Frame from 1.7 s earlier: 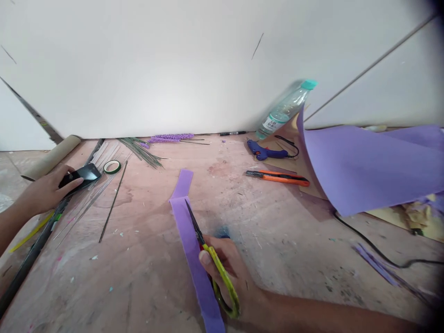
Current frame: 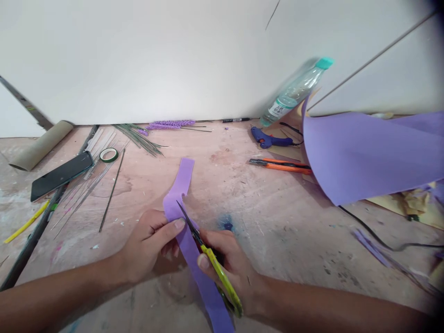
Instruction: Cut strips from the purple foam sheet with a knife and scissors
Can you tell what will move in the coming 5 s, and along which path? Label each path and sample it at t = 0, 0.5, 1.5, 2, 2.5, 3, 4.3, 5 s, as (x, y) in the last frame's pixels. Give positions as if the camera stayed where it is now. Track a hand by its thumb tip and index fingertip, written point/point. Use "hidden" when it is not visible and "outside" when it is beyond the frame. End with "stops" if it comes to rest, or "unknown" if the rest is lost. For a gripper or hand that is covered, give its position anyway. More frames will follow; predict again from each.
scissors with yellow and red handles: (205, 252) (203, 254) (202, 267) (209, 245) (203, 242) (200, 247) stops
wide purple foam strip: (187, 240) (185, 242) (172, 251) (186, 237) (183, 235) (183, 241) (183, 246) (183, 248)
left hand: (187, 219)/(180, 252) (169, 191)/(163, 216) (156, 185)/(170, 184) (169, 207)/(169, 214) (181, 221)/(175, 242) (183, 221)/(176, 253) (178, 222)/(175, 248) (181, 225)/(175, 257)
right hand: (194, 257)/(197, 267) (192, 264)/(211, 268) (191, 284)/(223, 275) (193, 260)/(221, 264) (190, 246)/(211, 263) (186, 258)/(195, 275) (187, 256)/(208, 269) (190, 258)/(200, 274)

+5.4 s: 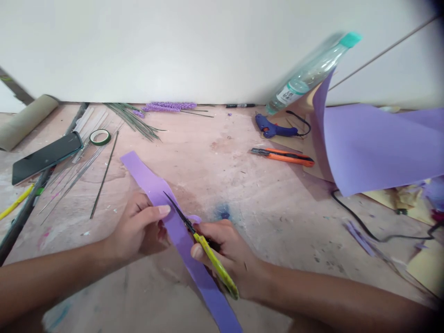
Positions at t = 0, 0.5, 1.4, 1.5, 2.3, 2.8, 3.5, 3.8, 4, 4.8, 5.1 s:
scissors with yellow and red handles: (197, 238) (197, 237) (197, 238) (197, 238) (203, 213) (204, 222) (204, 229) stops
wide purple foam strip: (180, 239) (181, 239) (183, 242) (183, 242) (176, 216) (189, 234) (186, 229) (186, 232) (188, 236) (189, 234) (190, 239)
left hand: (175, 209)/(168, 231) (176, 211)/(167, 236) (184, 221)/(166, 248) (184, 222)/(165, 249) (162, 181)/(156, 196) (178, 202)/(171, 224) (170, 196)/(161, 222) (174, 198)/(166, 226) (181, 206)/(171, 238) (175, 203)/(169, 234) (184, 215)/(176, 247)
right hand: (186, 249)/(208, 258) (182, 253)/(206, 259) (182, 252)/(205, 258) (182, 251)/(204, 258) (190, 210)/(208, 236) (191, 227)/(213, 244) (192, 242)/(216, 243) (192, 239)/(215, 245) unknown

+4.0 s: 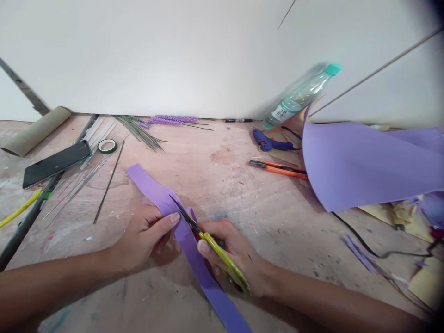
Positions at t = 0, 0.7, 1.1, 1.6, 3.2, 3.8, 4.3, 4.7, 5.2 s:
scissors with yellow and red handles: (204, 234) (204, 233) (203, 233) (202, 234) (198, 242) (199, 243) (199, 247) stops
wide purple foam strip: (187, 242) (188, 240) (189, 246) (189, 247) (187, 250) (187, 251) (186, 253) stops
left hand: (181, 213)/(171, 244) (176, 210)/(168, 240) (184, 222)/(175, 254) (174, 211)/(171, 239) (175, 221)/(170, 242) (181, 224)/(170, 248) (183, 229)/(169, 254) (176, 221)/(162, 248) (180, 228)/(162, 254)

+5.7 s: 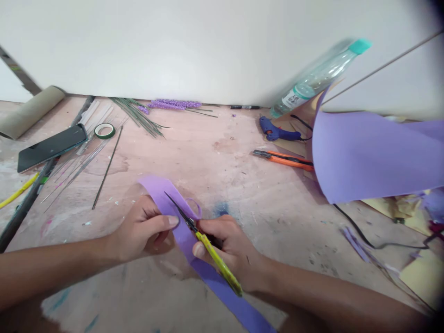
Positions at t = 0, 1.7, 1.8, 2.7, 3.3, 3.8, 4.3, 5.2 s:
wide purple foam strip: (186, 244) (187, 254) (188, 256) (185, 255) (186, 264) (188, 270) (189, 278) (200, 285)

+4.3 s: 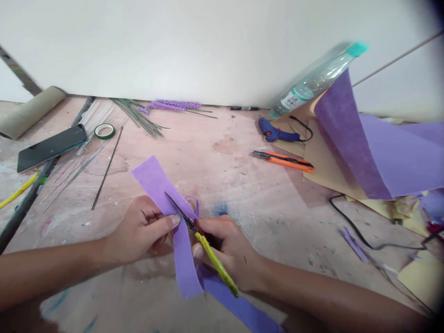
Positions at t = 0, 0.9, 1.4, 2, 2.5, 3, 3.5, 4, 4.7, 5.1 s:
wide purple foam strip: (189, 279) (200, 287) (200, 292) (203, 286) (198, 287) (195, 284) (179, 288) (178, 293) (181, 295) (184, 296)
left hand: (181, 217)/(166, 241) (173, 208)/(163, 231) (181, 215)/(173, 239) (174, 205)/(168, 231) (177, 209)/(168, 236) (181, 216)/(172, 242) (173, 206)/(167, 233) (178, 212)/(180, 237) (175, 211)/(170, 235) (175, 212)/(173, 234)

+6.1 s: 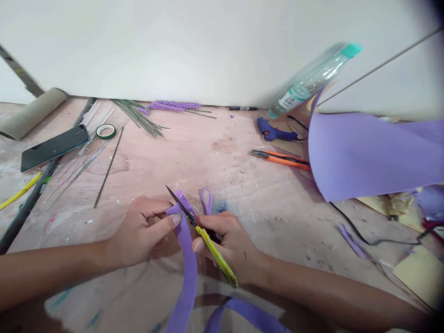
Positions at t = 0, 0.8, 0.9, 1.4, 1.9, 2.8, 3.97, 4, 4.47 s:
scissors with yellow and red handles: (199, 231) (232, 160) (231, 161) (237, 161) stops
wide purple foam strip: (186, 296) (189, 205) (190, 206) (193, 216) (195, 210) stops
thin purple foam offcut: (207, 201) (207, 201) (207, 201) (232, 151) (216, 172) (169, 209) (198, 183) (205, 178) (218, 100)
left hand: (181, 217)/(168, 243) (122, 143)/(118, 139) (130, 150)/(126, 134) (175, 226)/(187, 218) (188, 171)/(188, 182) (129, 155)/(116, 174) (144, 155)/(145, 169) (147, 157)/(146, 170) (159, 170)/(152, 178)
right hand: (186, 246)/(211, 247) (237, 165)/(235, 162) (230, 174)/(221, 168) (237, 148)/(232, 154) (206, 152)/(207, 162) (203, 243)/(211, 248) (194, 141)/(204, 152) (203, 130)/(212, 140) (230, 105)/(227, 97)

